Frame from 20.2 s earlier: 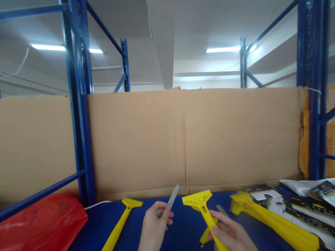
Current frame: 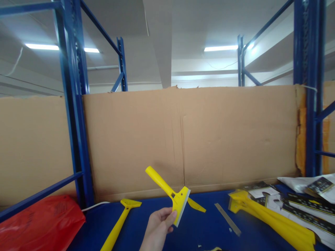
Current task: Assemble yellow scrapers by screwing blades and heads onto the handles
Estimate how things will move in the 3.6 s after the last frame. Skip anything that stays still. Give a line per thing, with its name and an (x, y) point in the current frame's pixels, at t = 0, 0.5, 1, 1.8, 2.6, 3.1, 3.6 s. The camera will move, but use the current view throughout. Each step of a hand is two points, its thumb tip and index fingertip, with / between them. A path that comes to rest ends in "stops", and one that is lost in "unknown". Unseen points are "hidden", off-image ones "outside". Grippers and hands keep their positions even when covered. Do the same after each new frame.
yellow scraper handle: (165, 187) (171, 188) (187, 193) (180, 194) (183, 196) (169, 193) (158, 192)
metal scraper blade: (183, 208) (189, 212) (203, 232) (206, 220) (198, 218) (193, 216) (179, 209)
yellow scraper head plate: (180, 205) (186, 209) (202, 220) (200, 216) (199, 219) (189, 213) (175, 206)
small metal screw: hidden hidden hidden hidden hidden (186, 221) (174, 213)
left hand: (180, 208)/(179, 211) (187, 213)/(184, 216) (203, 231)/(197, 231) (203, 238)/(195, 232) (197, 240)/(192, 235) (195, 227)/(189, 226) (179, 216)/(176, 218)

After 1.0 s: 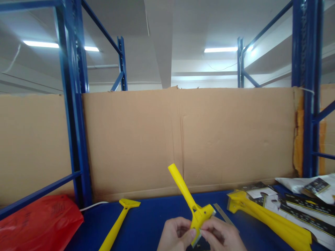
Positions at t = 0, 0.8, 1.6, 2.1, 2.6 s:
yellow scraper handle: (186, 193) (180, 195) (183, 196) (169, 193) (157, 192)
metal scraper blade: (202, 232) (205, 220) (197, 218) (193, 217) (178, 209)
yellow scraper head plate: (202, 220) (199, 216) (198, 219) (188, 213) (174, 206)
small metal screw: hidden hidden hidden (185, 222) (173, 213)
left hand: (203, 231)/(196, 231) (202, 238)/(194, 232) (196, 240)/(191, 235) (195, 227)/(188, 226) (178, 216)/(175, 218)

